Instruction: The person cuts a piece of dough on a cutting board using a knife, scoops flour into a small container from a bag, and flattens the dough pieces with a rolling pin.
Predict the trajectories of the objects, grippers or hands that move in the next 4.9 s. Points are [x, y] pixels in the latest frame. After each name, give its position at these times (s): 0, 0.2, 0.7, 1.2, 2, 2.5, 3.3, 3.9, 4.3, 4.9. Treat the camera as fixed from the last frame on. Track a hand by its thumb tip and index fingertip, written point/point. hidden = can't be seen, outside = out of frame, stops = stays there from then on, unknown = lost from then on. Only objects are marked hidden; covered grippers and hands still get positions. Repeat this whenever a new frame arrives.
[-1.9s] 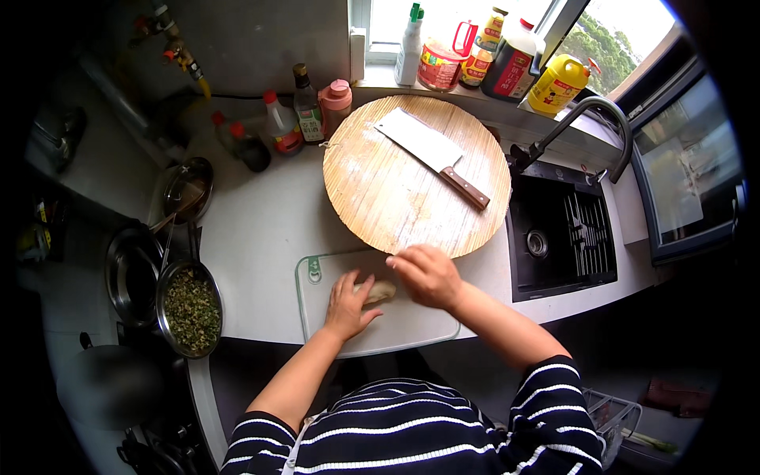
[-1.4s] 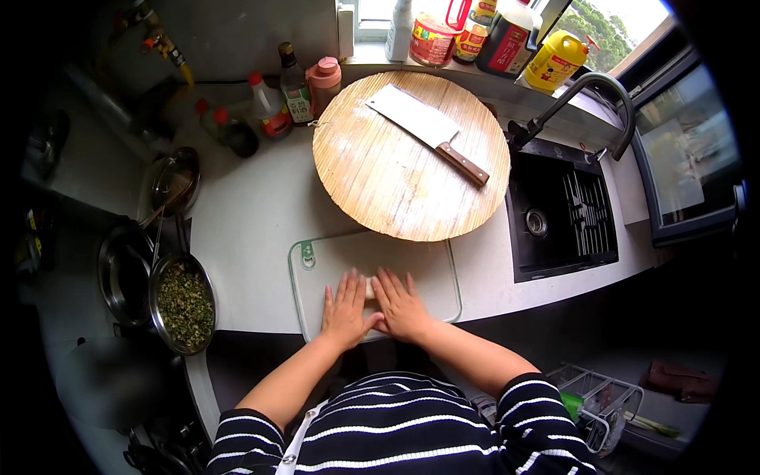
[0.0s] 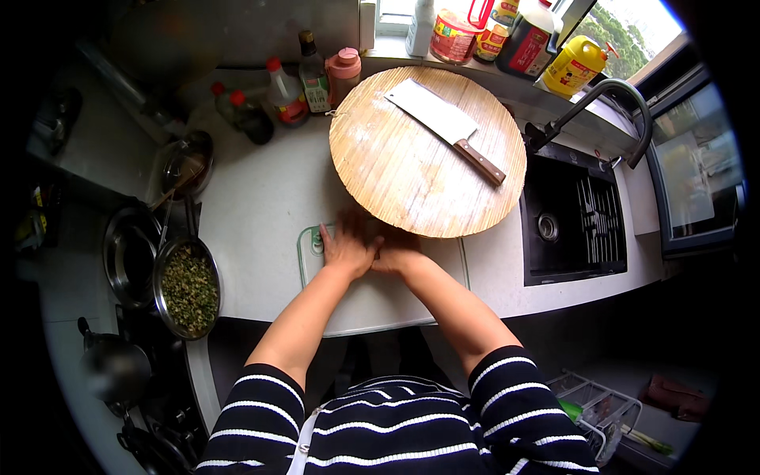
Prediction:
dough log: hidden [379, 290] hidden hidden hidden hidden [386, 272] [393, 281] [389, 285] [367, 282]
left hand: [381, 242]/[359, 213] [391, 300]/[372, 260] [389, 235]/[359, 210] [402, 287]/[371, 251] [395, 249]/[365, 216] [413, 295]/[379, 256] [398, 292]/[377, 250] [390, 301]/[388, 268] [381, 298]/[380, 273] [375, 302]/[351, 267]
right hand: [363, 258]/[372, 217] [380, 299]/[382, 259] [353, 253]/[357, 214] [370, 298]/[378, 255] [373, 273]/[378, 224] [384, 303]/[388, 259] [384, 298]/[394, 254] [423, 286]/[416, 261] [463, 166]/[463, 137] [483, 194]/[484, 163]

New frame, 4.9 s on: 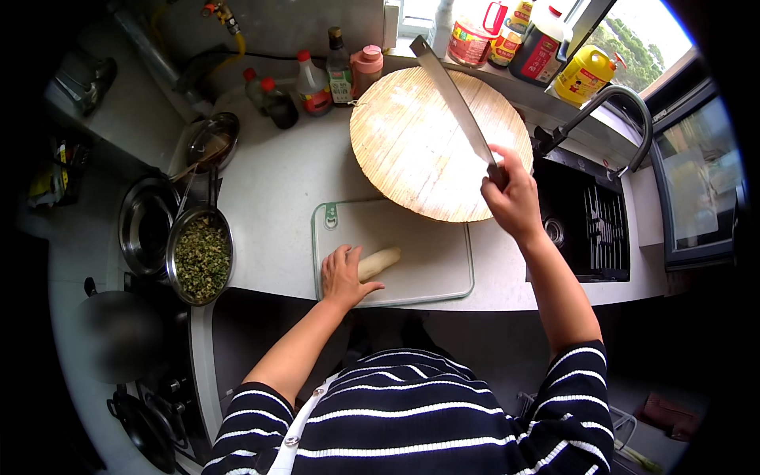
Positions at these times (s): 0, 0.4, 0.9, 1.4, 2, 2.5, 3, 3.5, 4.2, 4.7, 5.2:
cleaver with wooden handle: [465, 119] [427, 271] [429, 278] [431, 272] [431, 268] [423, 274] [407, 279] [411, 279] [423, 269] [414, 282] [409, 288]
left hand: [379, 284]/[359, 247] [384, 284]/[377, 259] [385, 279]/[382, 258] [370, 276]/[360, 250] [381, 271]/[380, 255] [379, 270]/[378, 254] [383, 271]/[387, 258] [383, 269]/[388, 262] [374, 260]/[368, 245] [383, 287]/[382, 272] [384, 281]/[376, 260]
right hand: [487, 180]/[488, 152] [454, 308]/[458, 291] [448, 314]/[453, 305] [453, 310]/[457, 302] [445, 309]/[449, 303] [443, 312]/[447, 305] [430, 321]/[434, 313] [433, 317]/[439, 315] [443, 308]/[447, 304] [436, 324]/[440, 318] [432, 330]/[436, 323]

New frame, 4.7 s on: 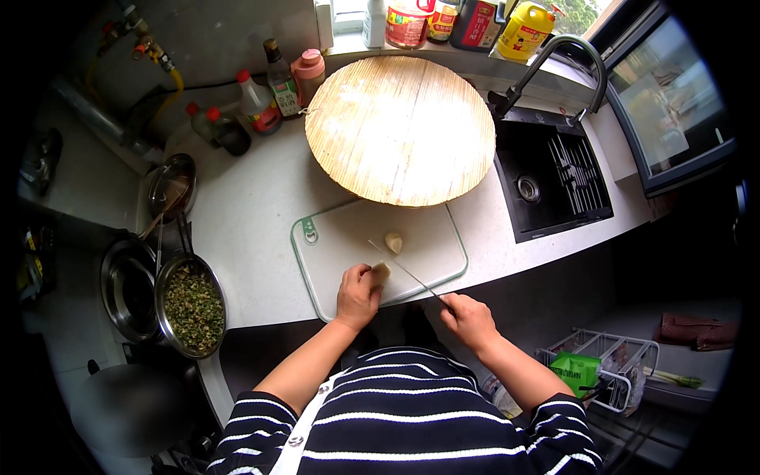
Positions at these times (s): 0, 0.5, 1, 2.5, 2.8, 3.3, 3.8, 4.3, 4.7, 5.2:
cleaver with wooden handle: [411, 274] [408, 281] [406, 271] [381, 263] [387, 273] [375, 290] [379, 287] [361, 274] [399, 276] [401, 276]
dough log: [375, 277] [374, 276] [362, 261] [334, 261] [337, 261] [347, 275] [347, 276] [343, 281] stops
left hand: [380, 287]/[375, 272] [379, 281]/[366, 263] [370, 271]/[354, 251] [327, 251]/[320, 251] [347, 267]/[329, 253] [356, 285]/[338, 270] [351, 284]/[343, 277] [345, 284]/[337, 277] [357, 288]/[331, 269] [333, 280]/[342, 279]
right hand: [443, 309]/[445, 302] [441, 315]/[442, 308] [438, 306]/[440, 299] [416, 295]/[420, 289] [419, 305]/[422, 299] [418, 317]/[422, 311] [422, 309]/[429, 306] [399, 294]/[401, 289] [429, 303]/[432, 299] [435, 304]/[439, 300]

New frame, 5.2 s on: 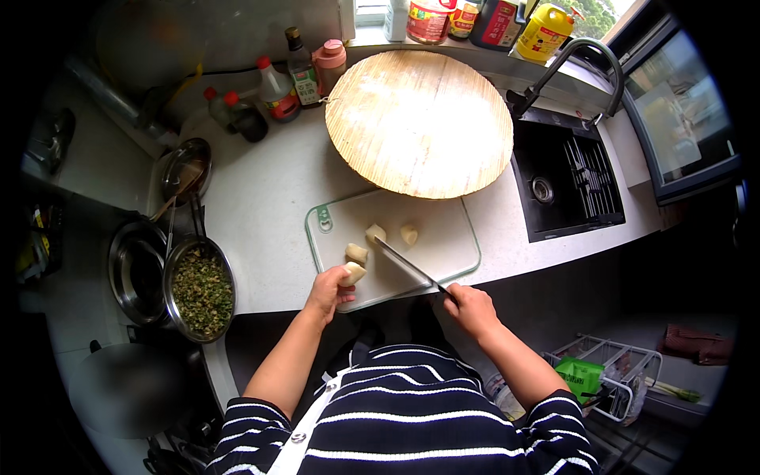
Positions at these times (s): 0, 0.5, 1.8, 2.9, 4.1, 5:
cleaver with wooden handle: [414, 268] [432, 279] [431, 266] [442, 102] stops
dough log: [351, 273] [394, 270] stops
small dough piece: [408, 235] [408, 235] [408, 235] [408, 235] [423, 241] [429, 242]
left hand: [346, 269]/[354, 269] [401, 278]/[383, 266] [394, 279]/[380, 271] [370, 281]/[351, 265] [359, 251]/[345, 231] [350, 258]/[340, 228]
right hand: [446, 298]/[451, 294] [464, 310]/[466, 304] [463, 293]/[461, 284] [466, 128]/[456, 114] [418, 246]/[423, 229] [431, 252]/[438, 220]

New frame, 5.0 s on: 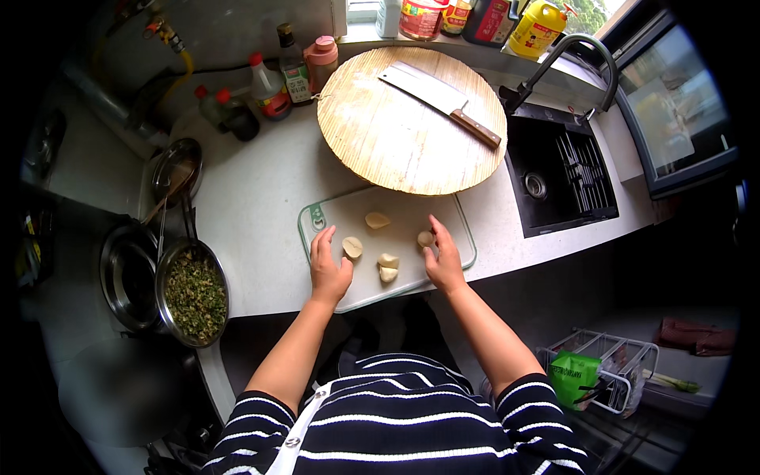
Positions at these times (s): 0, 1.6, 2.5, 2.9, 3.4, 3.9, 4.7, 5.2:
white and blue flour bag: hidden [670, 154] [670, 154] [672, 156] [670, 155] [676, 155] [674, 158] [685, 156]
left hand: [345, 258]/[334, 228] [670, 263]/[669, 266] [682, 180]/[680, 176] [683, 149]/[684, 146] [683, 168]/[684, 166] stops
right hand: [427, 250]/[433, 217] [679, 293]/[673, 284] [690, 180]/[689, 178] [685, 146]/[683, 144] [679, 154]/[677, 152] [683, 143]/[682, 140] [677, 159]/[675, 157] [680, 169]/[679, 166]

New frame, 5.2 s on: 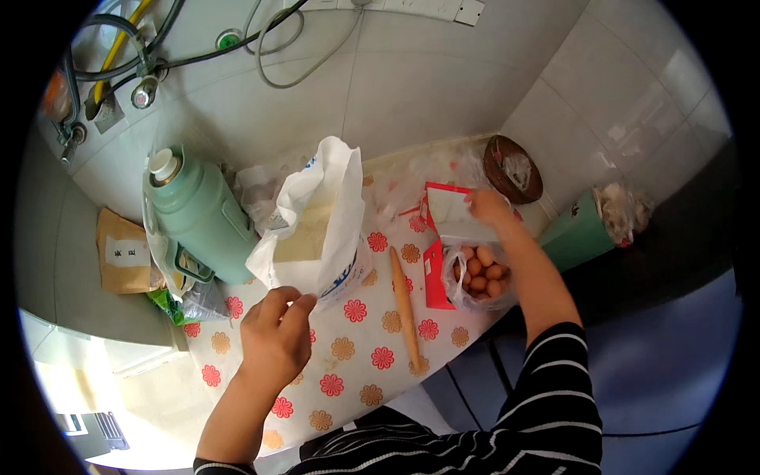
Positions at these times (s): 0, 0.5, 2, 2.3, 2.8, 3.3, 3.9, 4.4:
white and blue flour bag: [315, 232] [304, 226] [306, 256] [308, 251] [298, 256] [309, 246] [308, 253] [307, 254]
small translucent plastic container: hidden hidden hidden hidden [298, 258] [295, 249] [260, 265] [260, 267]
left hand: [299, 315]/[311, 299] [278, 301]/[293, 278] [280, 351]/[292, 339] [285, 334]/[293, 322] [281, 315]/[279, 303] [278, 294]/[282, 276] [253, 302]/[253, 298] [251, 303]/[256, 297]
right hand: [470, 203]/[465, 195] [455, 188]/[452, 186] [305, 257]/[305, 261] [301, 247]/[301, 247] [304, 246]/[306, 245] [314, 271]/[313, 269] [322, 239]/[319, 234] [322, 239]/[319, 226]

